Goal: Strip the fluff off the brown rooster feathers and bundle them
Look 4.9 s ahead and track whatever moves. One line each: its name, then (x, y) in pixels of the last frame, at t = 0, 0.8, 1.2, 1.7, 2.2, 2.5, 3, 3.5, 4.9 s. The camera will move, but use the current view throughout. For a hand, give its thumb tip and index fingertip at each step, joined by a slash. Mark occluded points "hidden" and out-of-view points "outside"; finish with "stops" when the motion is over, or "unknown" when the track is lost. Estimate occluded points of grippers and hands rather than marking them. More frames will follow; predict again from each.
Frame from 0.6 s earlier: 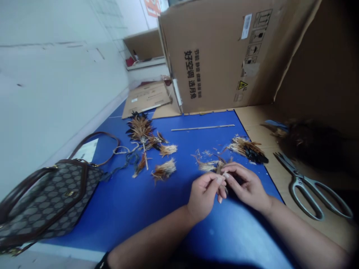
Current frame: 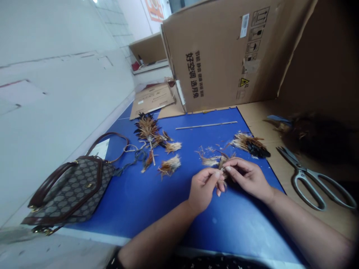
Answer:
small bunch of brown feathers with white fluff: (220, 176) (215, 180) (213, 182) (212, 181) (212, 181) (212, 181) (211, 180) (213, 184) (218, 185)
left hand: (218, 173)/(221, 177) (215, 174)/(219, 177) (217, 175)/(218, 183) (215, 174)/(217, 182) (214, 173)/(218, 181) (215, 174)/(218, 181) (211, 171)/(217, 175) (216, 176)/(218, 185) (217, 181)/(224, 182)
right hand: (227, 169)/(224, 169) (221, 172)/(219, 173) (220, 173)/(217, 175) (220, 172)/(215, 169) (221, 175)/(218, 174) (219, 177)/(216, 177) (219, 177)/(217, 176) (219, 176)/(213, 172) (217, 183)/(216, 191)

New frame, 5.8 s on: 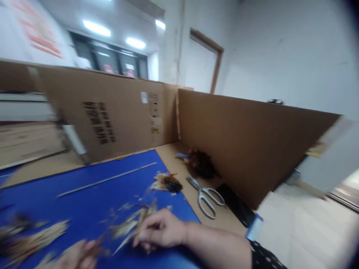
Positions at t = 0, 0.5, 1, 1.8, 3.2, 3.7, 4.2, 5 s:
small bunch of brown feathers with white fluff: (111, 247) (94, 246) (92, 246) (95, 258) (126, 253) (123, 256) (121, 255) (111, 242)
loose clump of tan and brown feathers: (140, 220) (140, 220) (140, 220) (140, 220) (140, 220) (140, 220) (142, 224) (136, 229)
right hand: (139, 241)/(136, 246) (150, 210)/(145, 213) (169, 211)/(164, 222) (165, 206)/(161, 217) (154, 200)/(151, 198) (152, 203)/(154, 204) (136, 212)/(136, 211) (133, 218)/(131, 221)

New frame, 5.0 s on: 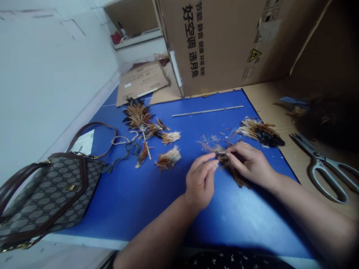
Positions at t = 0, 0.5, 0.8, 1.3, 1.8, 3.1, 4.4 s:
small bunch of brown feathers with white fluff: (215, 164) (214, 169) (212, 170) (213, 170) (218, 170) (199, 159) (208, 163)
loose clump of tan and brown feathers: (232, 164) (230, 161) (227, 157) (229, 157) stops
left hand: (212, 168)/(220, 163) (215, 163)/(220, 167) (213, 162)/(218, 165) (214, 162)/(218, 165) (220, 167)/(224, 171) (201, 157)/(204, 157) (208, 162)/(213, 162)
right hand: (229, 154)/(227, 156) (227, 158)/(223, 158) (230, 155)/(227, 151) (230, 152)/(229, 154) (225, 160)/(223, 162) (232, 151)/(233, 155) (223, 162)/(222, 162)

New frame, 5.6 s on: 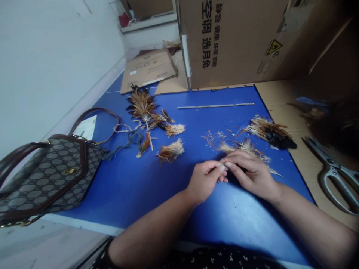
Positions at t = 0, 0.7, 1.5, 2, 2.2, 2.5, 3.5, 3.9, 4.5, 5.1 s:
small bunch of brown feathers with white fluff: (223, 170) (214, 162) (212, 163) (214, 165) (216, 167) (218, 168) (216, 167) (212, 161) (219, 166) (221, 166)
loose clump of tan and brown feathers: (247, 152) (247, 152) (240, 152) (240, 158) (241, 159) (241, 158) (240, 158) (239, 158) (246, 152) (246, 152)
left hand: (226, 166)/(226, 173) (215, 157)/(219, 160) (213, 156)/(218, 159) (215, 157)/(219, 158) (218, 159)/(224, 161) (222, 161)/(225, 162) (217, 158)/(222, 159) (213, 157)/(217, 159) (221, 161)/(225, 169) (221, 161)/(225, 160)
right hand: (230, 164)/(221, 163) (235, 151)/(234, 152) (229, 161)/(223, 154) (233, 158)/(229, 149) (232, 157)/(228, 154) (232, 156)/(231, 156) (231, 158)/(230, 155) (231, 155)/(229, 155) (226, 163)/(223, 164) (223, 166)/(224, 177)

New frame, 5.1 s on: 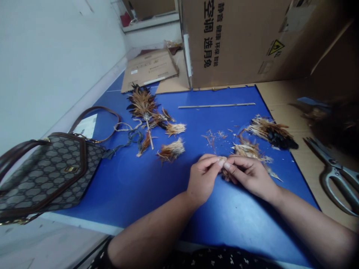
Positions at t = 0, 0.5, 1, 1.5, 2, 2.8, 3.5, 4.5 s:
loose clump of tan and brown feathers: (248, 152) (248, 152) (248, 152) (248, 152) (248, 152) (248, 152) (244, 154) (240, 153)
left hand: (223, 161)/(226, 160) (213, 155)/(216, 155) unknown
right hand: (224, 166)/(225, 176) (229, 158)/(225, 164) (226, 160)/(217, 155) (225, 163)/(219, 152) (228, 161)/(222, 157) (235, 160)/(226, 151) (243, 149)/(241, 151) (243, 149)/(240, 146)

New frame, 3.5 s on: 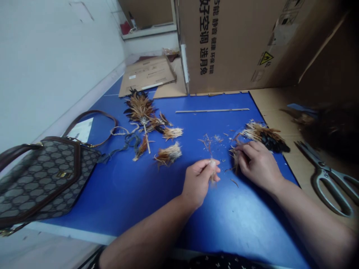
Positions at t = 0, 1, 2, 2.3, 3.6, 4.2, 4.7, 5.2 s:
small bunch of brown feathers with white fluff: (213, 170) (214, 170) (217, 169) (220, 171) (219, 176) (218, 175) (220, 175) (205, 161)
loose clump of tan and brown feathers: (238, 157) (235, 156) (235, 159) (243, 151) stops
left hand: (215, 162)/(219, 165) (216, 162)/(220, 165) (219, 164)/(221, 166) (220, 165)/(224, 167) (223, 166)/(224, 168) (223, 165)/(224, 176) (224, 168)/(224, 176) (207, 155)/(210, 156)
right hand: (238, 153)/(236, 154) (237, 152)/(235, 150) (236, 155)/(232, 150) (226, 169)/(218, 158) (229, 162)/(229, 166) (225, 167)/(223, 168) (227, 166)/(222, 164) (231, 172)/(223, 172)

